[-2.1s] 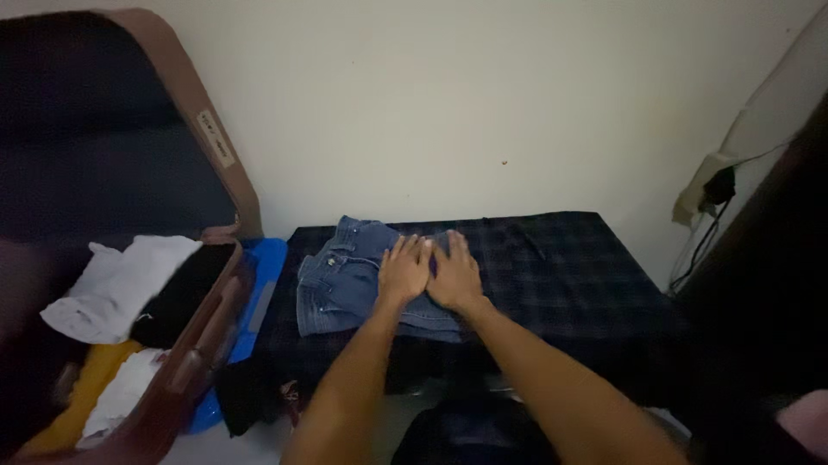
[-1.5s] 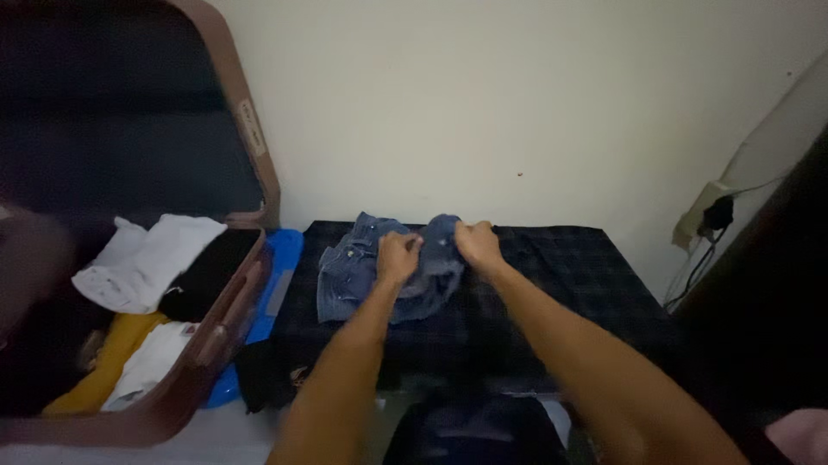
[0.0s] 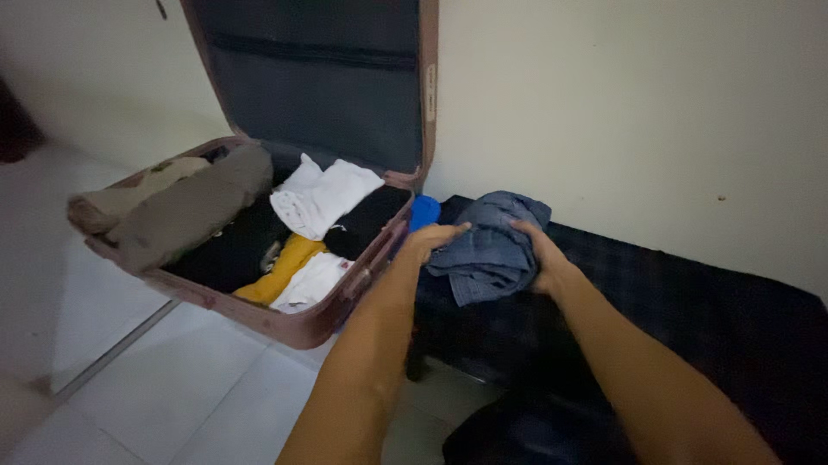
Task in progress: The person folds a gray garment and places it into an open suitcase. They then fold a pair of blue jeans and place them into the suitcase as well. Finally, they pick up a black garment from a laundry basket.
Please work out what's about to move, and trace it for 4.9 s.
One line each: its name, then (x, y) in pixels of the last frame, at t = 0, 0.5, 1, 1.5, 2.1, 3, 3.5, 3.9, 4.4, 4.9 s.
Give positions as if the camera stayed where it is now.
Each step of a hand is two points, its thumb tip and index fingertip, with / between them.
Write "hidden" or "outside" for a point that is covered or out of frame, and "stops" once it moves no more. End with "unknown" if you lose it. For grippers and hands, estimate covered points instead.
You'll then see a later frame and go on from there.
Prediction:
blue jeans: (492, 248) (468, 221) (387, 192) (299, 225) (306, 233) (298, 233) stops
left hand: (470, 226)/(443, 236) (445, 180)/(434, 208) (356, 146)/(339, 177) (267, 189)/(258, 202) (283, 214)/(253, 211) (311, 206)/(293, 182) (305, 211)/(299, 190) (302, 210)/(298, 185) (316, 257)/(293, 207) (301, 275)/(276, 211)
right hand: (512, 220)/(502, 240) (492, 202)/(474, 210) (410, 175)/(403, 179) (319, 202)/(309, 217) (318, 220)/(333, 186) (307, 208)/(306, 181) (311, 215)/(313, 193) stops

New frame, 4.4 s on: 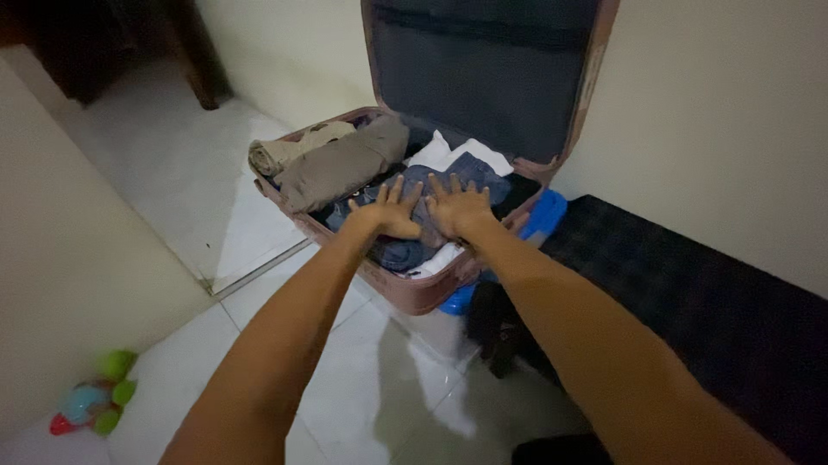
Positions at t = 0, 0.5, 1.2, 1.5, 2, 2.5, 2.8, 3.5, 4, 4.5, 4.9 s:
left hand: (432, 242)/(418, 186) (415, 256)/(402, 187) (410, 256)/(404, 185) (411, 256)/(403, 187) (440, 192)/(431, 177) (439, 189)/(433, 179) (446, 189)/(432, 179) (437, 195)/(431, 179) (437, 198)/(436, 179) (438, 210)/(434, 195) (541, 212)/(535, 195)
right hand: (430, 199)/(434, 172) (430, 200)/(434, 173) (430, 200)/(434, 175) (429, 202)/(432, 176) (433, 211)/(440, 180) (432, 207)/(441, 179) (437, 205)/(443, 180) (446, 212)/(452, 185) (451, 215)/(456, 188) (487, 240)/(499, 207) (584, 256)/(592, 253)

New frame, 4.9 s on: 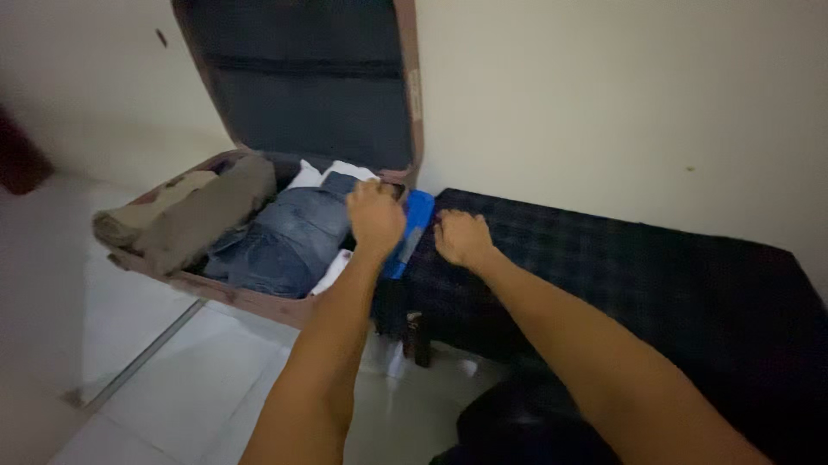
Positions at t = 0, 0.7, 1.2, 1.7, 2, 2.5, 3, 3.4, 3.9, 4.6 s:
left hand: (395, 203)/(388, 190) (568, 248)/(561, 224) (712, 283)/(705, 255) outside outside outside outside outside outside outside
right hand: (437, 228)/(444, 224) (592, 266)/(597, 237) (731, 303)/(747, 267) outside outside outside outside outside outside outside

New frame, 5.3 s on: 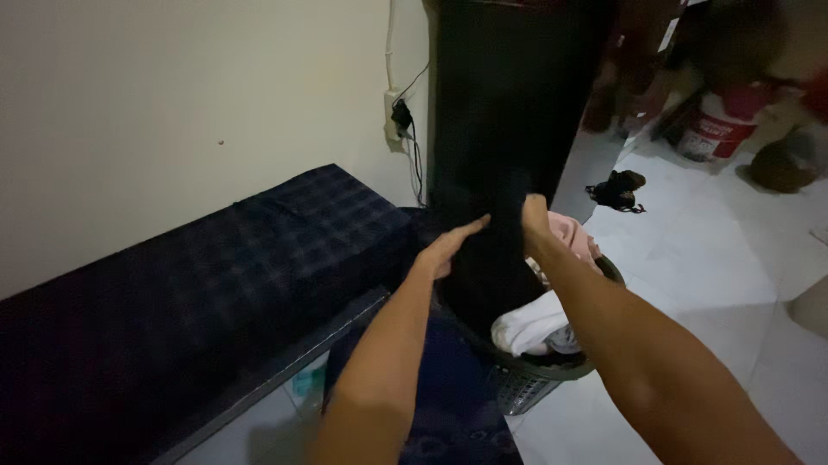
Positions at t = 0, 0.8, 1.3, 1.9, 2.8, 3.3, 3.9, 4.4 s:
black garment: (494, 252) (489, 203) (438, 220) (410, 223) (171, 224) (191, 248) (188, 292) (188, 292)
left hand: (482, 221)/(484, 225) (435, 158)/(454, 152) (398, 166)/(417, 165) (372, 195)/(389, 191) (174, 184)/(188, 174) (154, 221)/(163, 219) (181, 229)/(164, 208) (204, 268)/(175, 234)
right hand: (513, 192)/(504, 204) (533, 279)/(536, 280) (500, 235)/(503, 230) (414, 218)/(414, 204) (276, 252)/(274, 238) (267, 183)/(242, 194) (222, 224)/(204, 197) (209, 247)/(195, 216)

